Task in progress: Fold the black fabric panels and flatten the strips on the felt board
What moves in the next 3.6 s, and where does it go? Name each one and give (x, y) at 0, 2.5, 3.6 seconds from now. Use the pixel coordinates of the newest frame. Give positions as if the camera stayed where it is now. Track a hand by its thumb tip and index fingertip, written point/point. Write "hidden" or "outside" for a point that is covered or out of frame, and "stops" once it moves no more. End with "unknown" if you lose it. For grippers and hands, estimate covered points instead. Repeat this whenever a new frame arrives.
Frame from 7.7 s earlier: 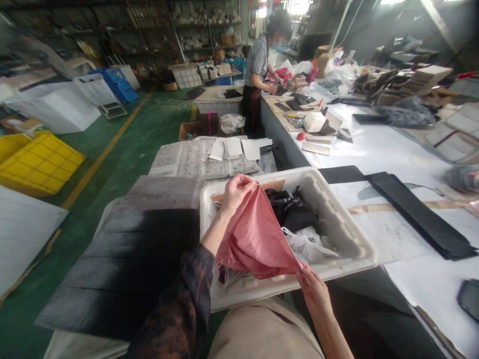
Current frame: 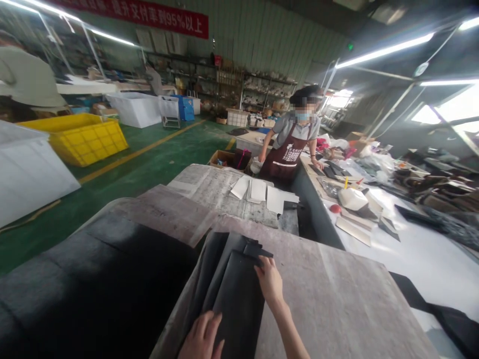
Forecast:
stack of black fabric panels: (231, 294) (233, 281) (232, 277)
left hand: (218, 339)/(221, 317) (212, 318)/(221, 309) (225, 287)/(220, 275)
right hand: (259, 267)/(258, 259) (270, 261)/(270, 262) (261, 253)/(263, 258)

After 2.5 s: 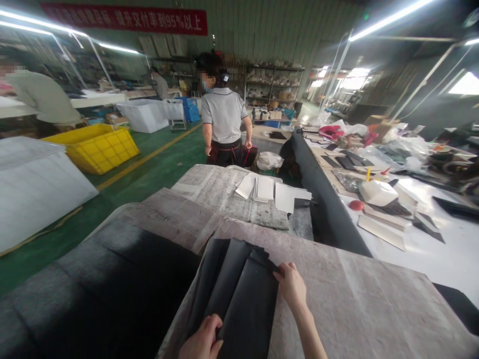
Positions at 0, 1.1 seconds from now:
left hand: (211, 342)/(221, 331) (222, 310)/(217, 293)
right hand: (278, 272)/(278, 274) (263, 270)/(267, 274)

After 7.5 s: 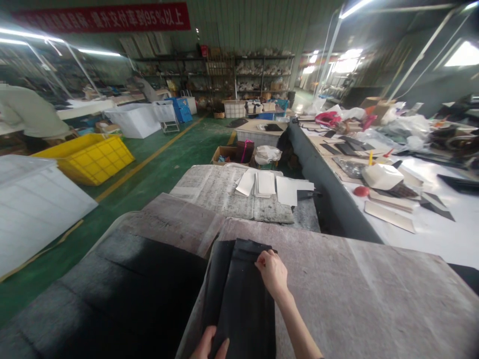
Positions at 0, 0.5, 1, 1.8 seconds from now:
right hand: (259, 264)/(260, 264) (262, 263)/(269, 259) (257, 265)/(261, 271) (256, 292)/(261, 301)

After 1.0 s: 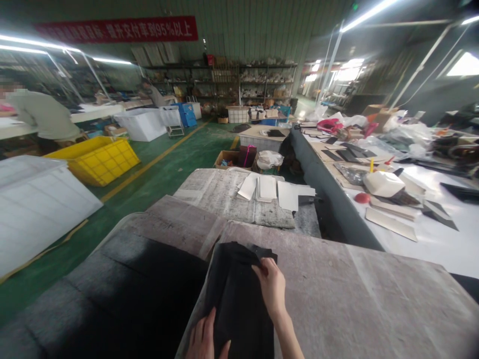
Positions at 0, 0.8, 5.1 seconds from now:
stack of black fabric panels: (239, 301) (237, 301) (230, 268)
left hand: (220, 335)/(213, 308) (222, 309)/(223, 301) (223, 309)/(223, 291)
right hand: (257, 268)/(261, 274) (256, 292)/(260, 301) (246, 239)/(246, 243)

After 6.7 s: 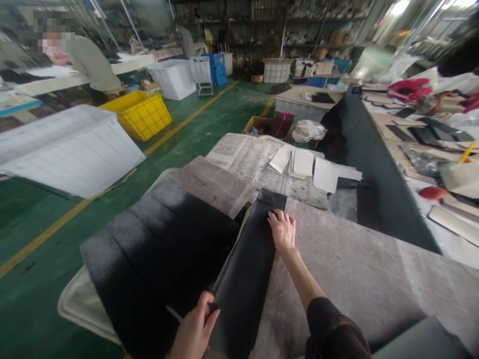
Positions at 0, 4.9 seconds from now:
stack of black fabric panels: (247, 274) (283, 245)
right hand: (270, 219)/(269, 214) outside

